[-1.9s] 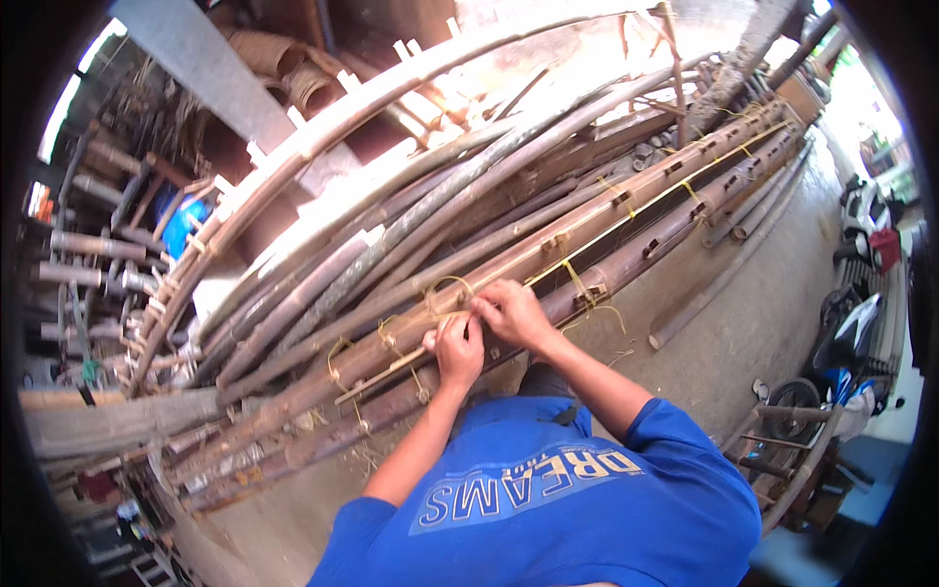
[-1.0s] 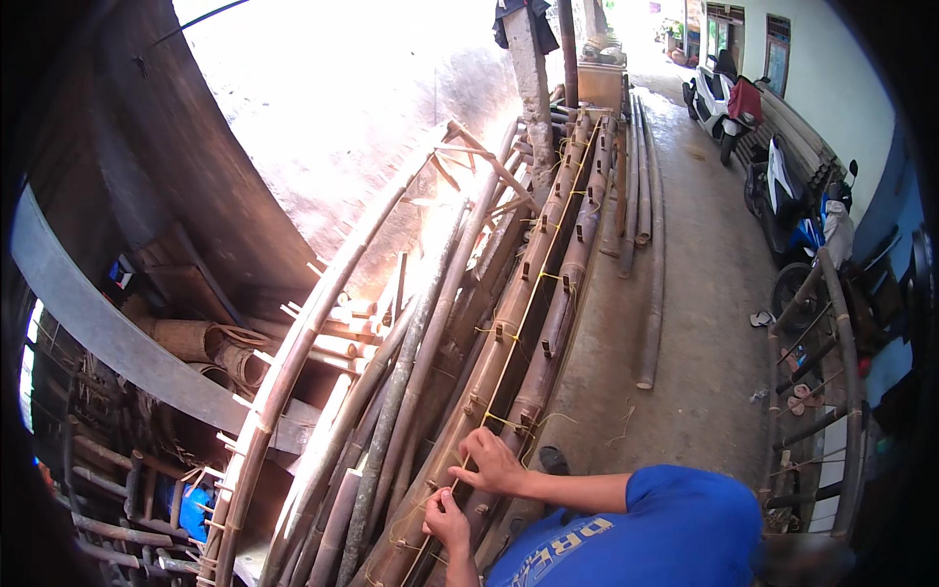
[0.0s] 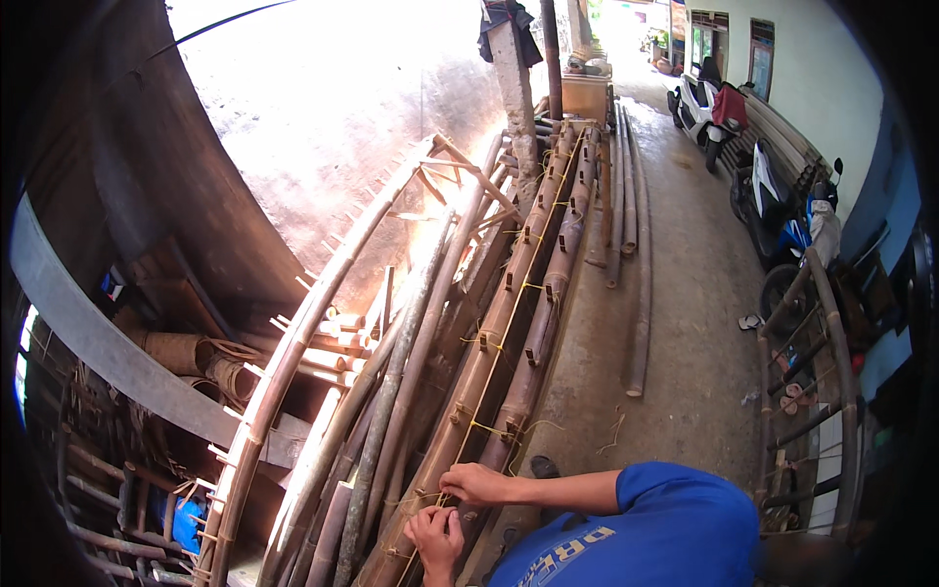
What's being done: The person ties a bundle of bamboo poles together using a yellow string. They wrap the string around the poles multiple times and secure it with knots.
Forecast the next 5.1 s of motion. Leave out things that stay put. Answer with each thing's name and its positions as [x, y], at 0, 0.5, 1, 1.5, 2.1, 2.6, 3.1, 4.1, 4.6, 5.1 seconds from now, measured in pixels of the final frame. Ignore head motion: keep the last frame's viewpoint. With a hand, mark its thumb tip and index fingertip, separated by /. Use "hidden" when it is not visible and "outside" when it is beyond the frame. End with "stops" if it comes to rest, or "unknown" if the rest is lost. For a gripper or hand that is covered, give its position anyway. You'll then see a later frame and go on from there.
yellow string: [443, 500] [437, 499] [429, 506] [424, 499] [417, 493] [415, 500] [426, 495] [425, 504] [430, 486] [435, 487]
thin bamboo strip: [503, 340] [503, 340] [503, 340] [503, 340] [503, 340] [484, 385] [475, 393] [477, 405] stops
left hand: [452, 515]/[443, 505] [387, 507]/[401, 503] [354, 488]/[366, 503] [436, 501]/[431, 494] [432, 502]/[430, 496] [443, 518]/[433, 501] [454, 519]/[440, 502] [365, 501]/[377, 515] [431, 496]/[443, 503] [411, 489]/[435, 487]
right hand: [444, 492]/[445, 487] [468, 492]/[472, 488] [464, 511]/[485, 507] [426, 495]/[421, 491] [430, 502]/[428, 496] [431, 507]/[433, 497] [448, 501]/[448, 493] [458, 509]/[475, 511] [431, 456]/[425, 459] [439, 480]/[435, 478]

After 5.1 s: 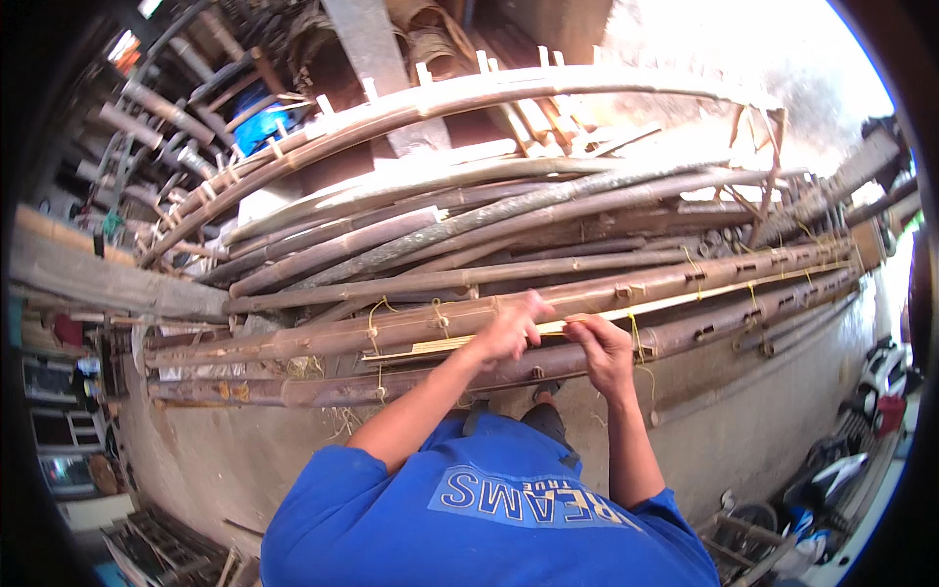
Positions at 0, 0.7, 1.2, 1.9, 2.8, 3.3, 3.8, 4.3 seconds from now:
yellow string: [555, 323] [534, 327] [544, 325] [539, 334] [536, 325] [541, 330] [530, 309] [531, 304]
yellow string: [443, 323] [443, 323] [443, 323] [443, 323] [443, 323] [443, 323] [443, 323] [443, 363]
left hand: [536, 300]/[547, 318] [532, 334]/[534, 326] [538, 310]/[539, 322] [537, 336]/[533, 326] [530, 327]/[531, 322] [536, 295]/[531, 306] [525, 251]/[520, 262] [438, 354]/[436, 340]
right hand: [571, 325]/[566, 319] [540, 331]/[544, 325] [538, 338]/[544, 334] [546, 324]/[554, 323] [540, 327]/[544, 322] [534, 335]/[544, 336] [530, 337]/[539, 332] [450, 386]/[454, 380]

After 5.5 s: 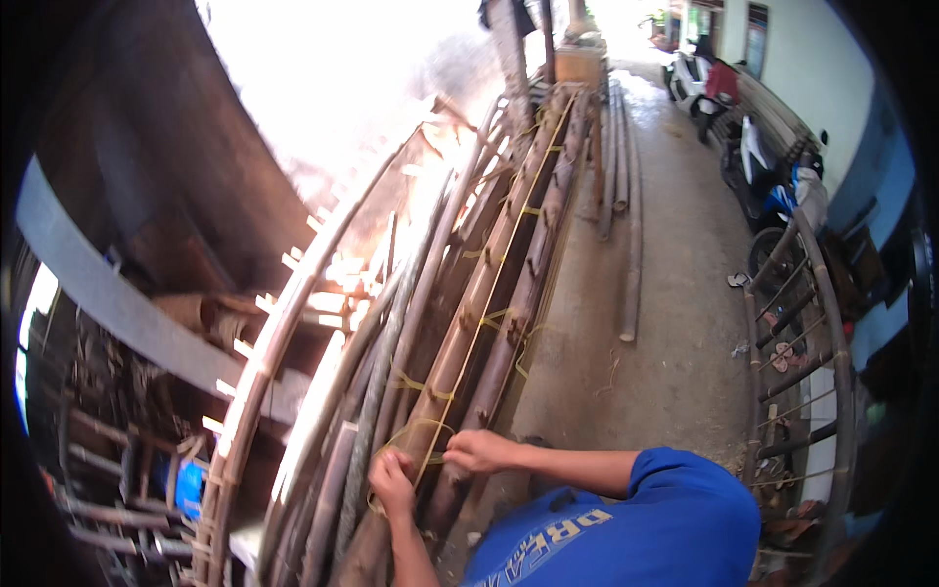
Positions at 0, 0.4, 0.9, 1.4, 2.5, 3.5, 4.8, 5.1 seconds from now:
yellow string: [428, 452] [434, 465] [422, 465] [425, 466] [407, 480] [412, 462] stops
thin bamboo strip: [487, 308] [487, 308] [487, 308] [487, 308] [487, 308] [487, 308] [486, 341] [482, 340]
left hand: [386, 451]/[398, 452] [370, 416]/[376, 412] [389, 444]/[383, 446] [426, 473]/[432, 481] [386, 469]/[398, 477] [393, 463]/[399, 460] [444, 471]/[433, 472] [435, 473]/[429, 471]
right hand: [444, 458]/[452, 454] [488, 477]/[490, 472] [451, 511]/[439, 506] [444, 488]/[439, 485] [420, 476]/[424, 471] [430, 470]/[433, 464] [431, 453]/[437, 459] [386, 431]/[413, 446]

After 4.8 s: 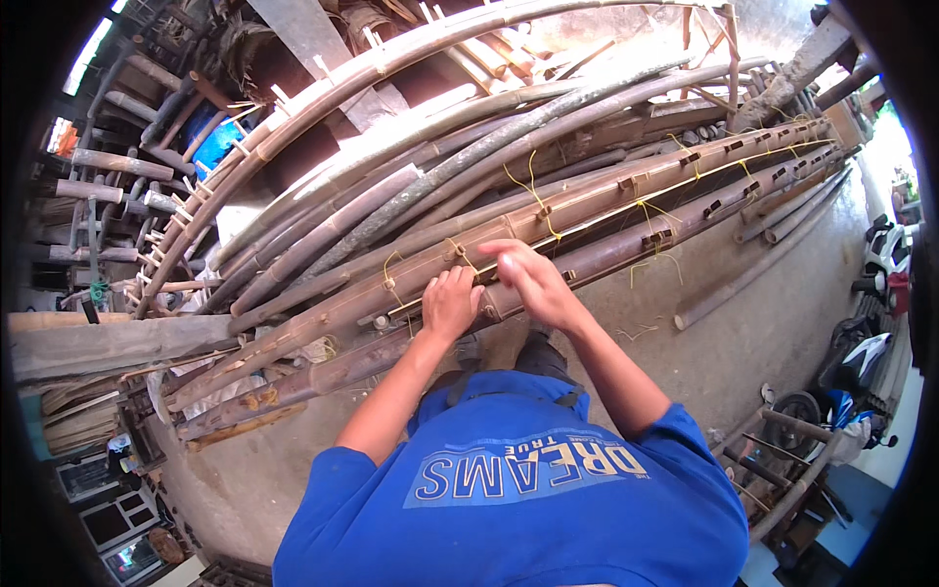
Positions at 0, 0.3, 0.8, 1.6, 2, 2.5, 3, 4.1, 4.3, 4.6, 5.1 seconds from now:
yellow string: [469, 264] [469, 257] [458, 261] [475, 251] [459, 224] [474, 268] [452, 260] [469, 259] [464, 247] [480, 254] [476, 268]
left hand: [481, 285]/[471, 277] [470, 279]/[467, 272] [473, 268]/[472, 270] [479, 267]/[477, 266] [478, 265]/[471, 262] [432, 252]/[442, 253] [372, 178]/[378, 202] [479, 274]/[480, 263] [483, 287]/[482, 269] [477, 290]/[473, 257] [408, 222]/[412, 240]
right hand: [506, 273]/[500, 279] [480, 212]/[493, 249] [467, 241]/[455, 227] [487, 251]/[496, 246] [481, 277]/[483, 268] [511, 278]/[517, 281] [500, 295]/[517, 306] [480, 272]/[479, 258] [477, 279]/[478, 267] [489, 257]/[495, 252] [504, 283]/[519, 298]

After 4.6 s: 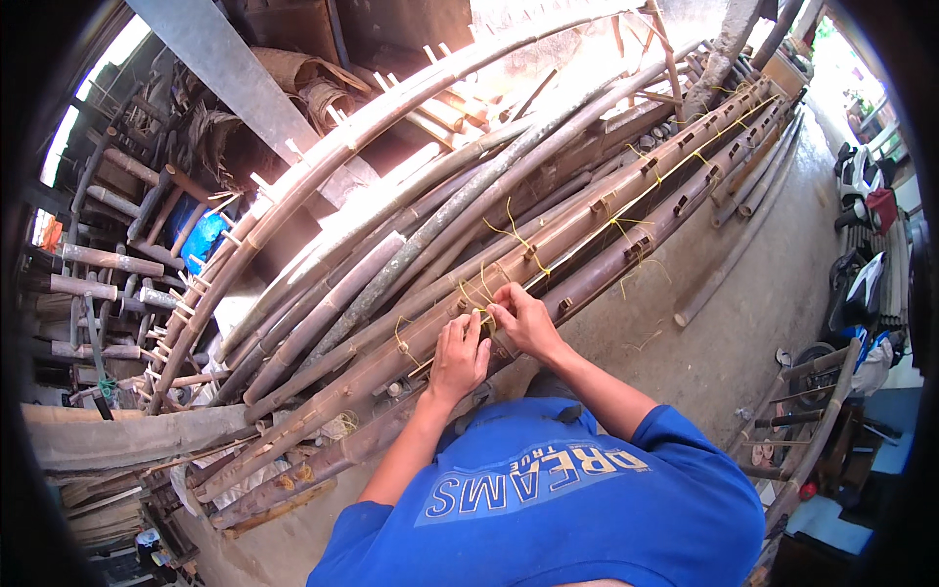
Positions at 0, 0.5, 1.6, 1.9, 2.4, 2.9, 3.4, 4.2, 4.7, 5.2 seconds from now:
yellow string: [483, 308] [482, 322] [482, 276] [475, 320] [474, 323] [473, 322] [481, 320] [471, 319] [484, 302] [498, 346]
left hand: [487, 342]/[477, 313] [411, 292]/[417, 308] [456, 302]/[480, 314] [480, 336]/[477, 330] [467, 323]/[468, 324] [460, 311]/[459, 328] [478, 328]/[475, 327] [451, 308]/[455, 319] [440, 309]/[439, 310] [427, 378]/[421, 370]
right hand: [492, 309]/[496, 303] [511, 330]/[527, 341] [500, 276]/[491, 273] [482, 323]/[483, 317] [481, 324]/[481, 319] [481, 328]/[484, 322] [481, 310]/[484, 305] [483, 326]/[489, 323] [493, 312]/[489, 317] [510, 384]/[525, 388]

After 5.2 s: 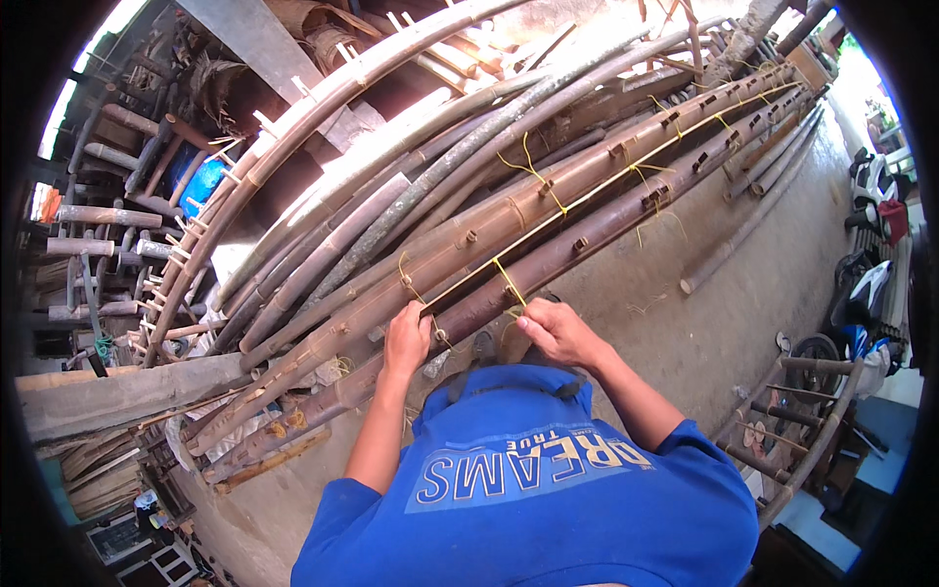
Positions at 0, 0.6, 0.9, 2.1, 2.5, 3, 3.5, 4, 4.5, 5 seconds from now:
yellow string: [412, 291] [412, 291] [412, 291] [390, 320] [381, 334] [387, 343] [331, 382] [364, 367] [376, 359] [356, 344]
left hand: [428, 318]/[423, 309] [430, 312]/[422, 308] [432, 312]/[423, 307] [436, 316]/[427, 314] [427, 306]/[428, 310] [394, 223]/[397, 220] [426, 312]/[437, 307] [430, 335]/[427, 321] [448, 315]/[455, 310] [436, 320]/[442, 303]
right hand: [519, 324]/[533, 330] [507, 327]/[520, 333] [506, 348]/[522, 350] [444, 315]/[432, 327] [382, 261]/[392, 263] [474, 357]/[488, 359] [461, 365]/[469, 363] [411, 292]/[416, 288] [415, 296]/[421, 294] [445, 297]/[448, 297]

